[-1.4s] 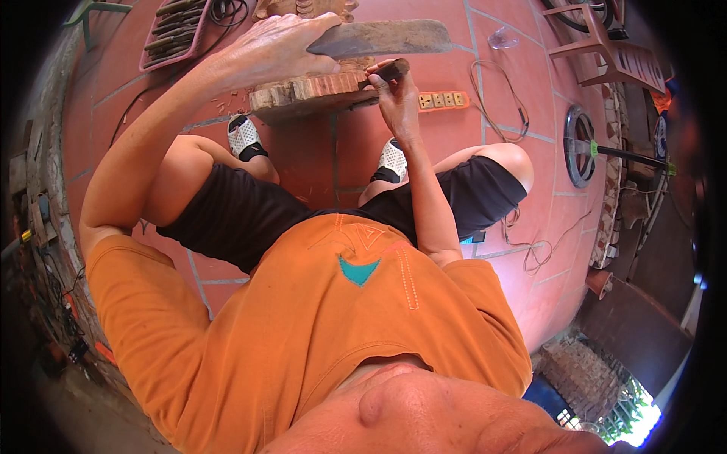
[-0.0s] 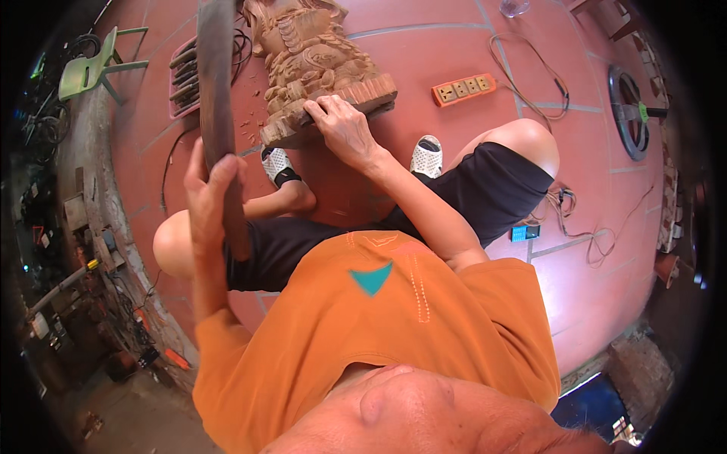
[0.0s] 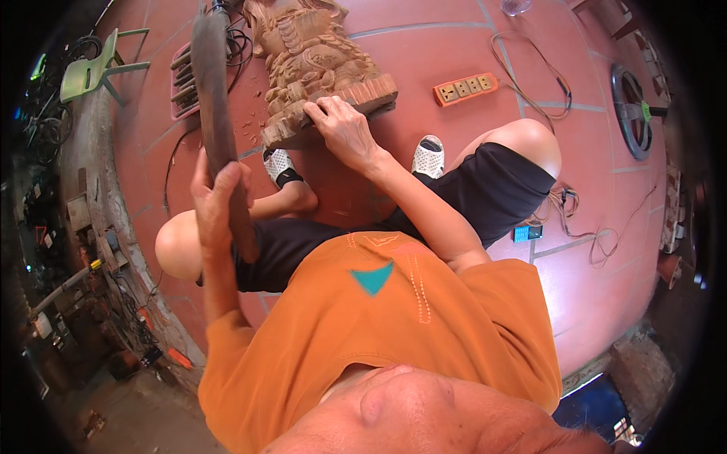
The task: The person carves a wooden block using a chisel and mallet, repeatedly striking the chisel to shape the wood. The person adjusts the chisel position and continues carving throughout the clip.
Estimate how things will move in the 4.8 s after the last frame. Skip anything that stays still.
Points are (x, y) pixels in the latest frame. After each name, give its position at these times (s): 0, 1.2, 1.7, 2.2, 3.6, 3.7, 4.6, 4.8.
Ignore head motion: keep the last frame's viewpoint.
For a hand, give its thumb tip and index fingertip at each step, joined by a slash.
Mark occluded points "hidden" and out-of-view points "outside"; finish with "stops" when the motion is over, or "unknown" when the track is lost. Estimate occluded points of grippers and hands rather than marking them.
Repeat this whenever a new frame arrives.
long wooden mallet: (222, 142) (271, 160) (275, 156) (271, 157) (285, 153) (287, 152) stops
dark-handled chisel: (311, 115) (301, 116) (303, 113) (298, 122) (385, 65) stops
left hand: (237, 161)/(232, 140) (296, 163)/(286, 153) (297, 162)/(285, 152) (287, 159)/(279, 148) (303, 158)/(297, 152) (307, 158)/(299, 155) stops
right hand: (318, 123)/(309, 108) (318, 121)/(307, 104) (322, 118)/(310, 101) (314, 122)/(302, 108) (374, 61)/(381, 55) (372, 64)/(377, 55) (368, 63)/(378, 58) (368, 66)/(376, 61)

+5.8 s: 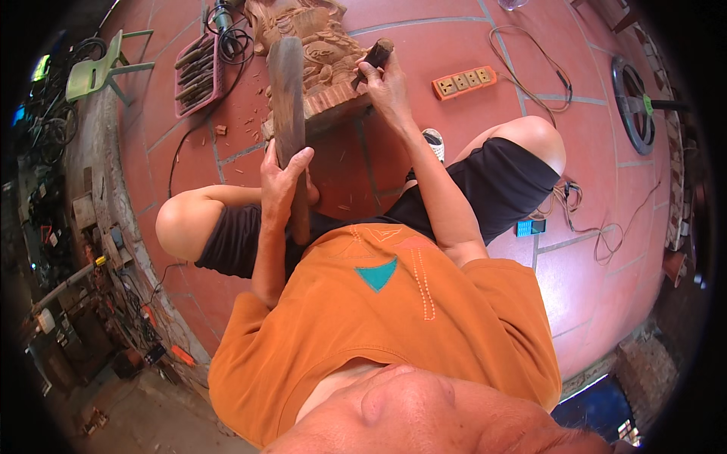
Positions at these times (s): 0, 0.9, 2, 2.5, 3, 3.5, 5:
long wooden mallet: (291, 138) (282, 68) (296, 67) (298, 71) (271, 61) (207, 84) (195, 95)
dark-handled chisel: (373, 62) (357, 63) (376, 63) (359, 69) (372, 65) (381, 63) (421, 53)
left hand: (309, 149)/(301, 144) (304, 81)/(288, 48) (302, 88)/(288, 47) (305, 91)/(296, 51) (279, 78)/(265, 47) (232, 75)/(230, 54) (211, 70)/(217, 65)
right hand: (359, 63)/(369, 58) (345, 69)/(358, 51) (365, 65)/(371, 54) (349, 74)/(355, 62) (360, 68)/(369, 57) (373, 59)/(380, 51) (413, 45)/(426, 39)

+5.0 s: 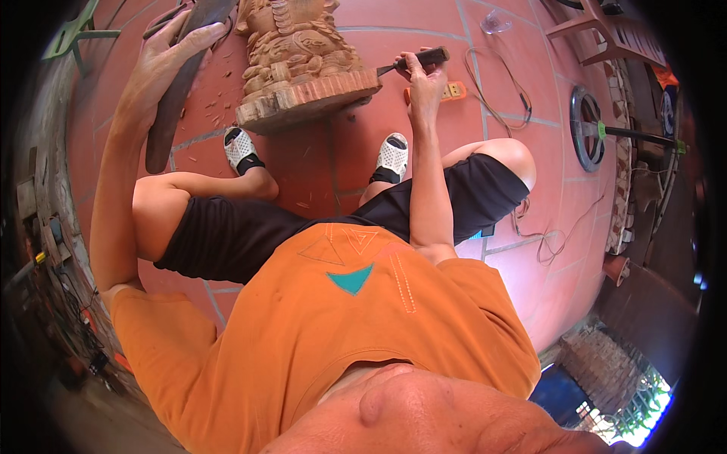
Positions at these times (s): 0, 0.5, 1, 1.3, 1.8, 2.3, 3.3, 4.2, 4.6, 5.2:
long wooden mallet: (187, 57) (215, 53) (237, 44) (240, 43) (241, 45) (233, 43) (279, 105) (278, 93) (262, 88) (258, 89)
dark-handled chisel: (413, 61) (411, 62) (405, 63) (398, 60) (385, 53) (380, 40) (346, 41) (341, 50) (336, 49) (334, 50)
left hand: (220, 30)/(219, 28) (259, 25)/(255, 19) (280, 29)/(275, 18) (284, 31)/(278, 18) (288, 27)/(286, 11) (269, 34)/(266, 21) (296, 109)/(285, 109) (310, 109)/(291, 99) (290, 104)/(272, 93) (286, 102)/(269, 96)
right hand: (409, 53)/(421, 49) (403, 55)/(414, 50) (395, 57)/(405, 50) (389, 56)/(399, 47) (367, 56)/(385, 44) (365, 50)/(372, 31) (342, 63)/(342, 35) (346, 65)/(338, 46) stops

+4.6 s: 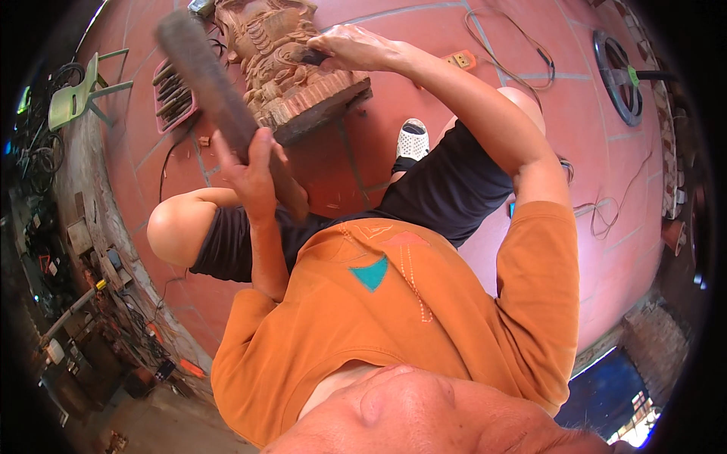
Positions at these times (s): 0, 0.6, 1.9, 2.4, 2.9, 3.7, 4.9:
long wooden mallet: (236, 120) (234, 121) (271, 128) (235, 124) (250, 125) (278, 130) (249, 126)
dark-handled chisel: (311, 56) (309, 58) (314, 45) (312, 53) (313, 55) (325, 47) (321, 53)
left hand: (264, 126)/(249, 121) (261, 125)/(248, 123) (291, 132)/(282, 128) (270, 129)/(259, 124) (281, 128)/(271, 123) (297, 137)/(290, 134) (281, 136)/(270, 129)

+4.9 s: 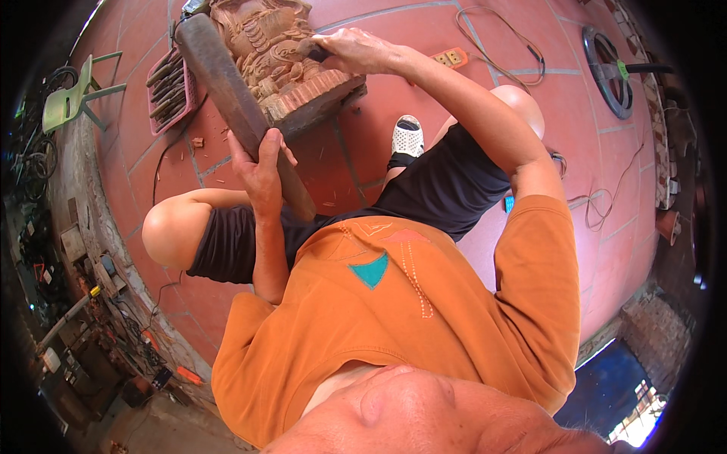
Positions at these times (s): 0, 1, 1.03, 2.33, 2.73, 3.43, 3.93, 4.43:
long wooden mallet: (247, 119) (262, 120) (280, 123) (280, 124) (280, 125) (281, 126) (259, 121) (251, 121)
left hand: (278, 128)/(266, 122) (299, 129)/(287, 126) (306, 131)/(295, 128) (299, 131)/(291, 129) (301, 132)/(291, 127) (301, 134)/(291, 130) (291, 129)/(280, 124) (289, 127)/(273, 122)

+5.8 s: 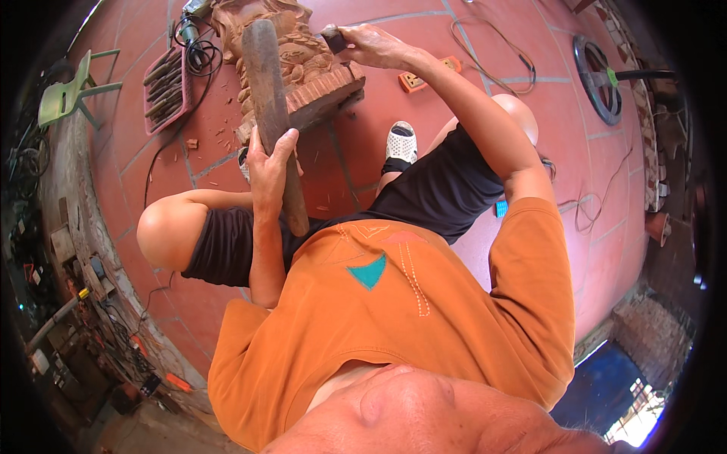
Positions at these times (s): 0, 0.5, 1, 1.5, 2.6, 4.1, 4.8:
long wooden mallet: (274, 125) (276, 124) (282, 121) (279, 122) (297, 116) (286, 119) (260, 108)
dark-handled chisel: (335, 41) (321, 40) (322, 43) (321, 45) (322, 47) (336, 42) (328, 47)
left hand: (294, 128)/(285, 128) (296, 131)/(287, 128) (301, 131)/(292, 130) (298, 131)/(289, 130) (307, 121)/(292, 117) (304, 131)/(291, 123) (290, 121)/(278, 114)

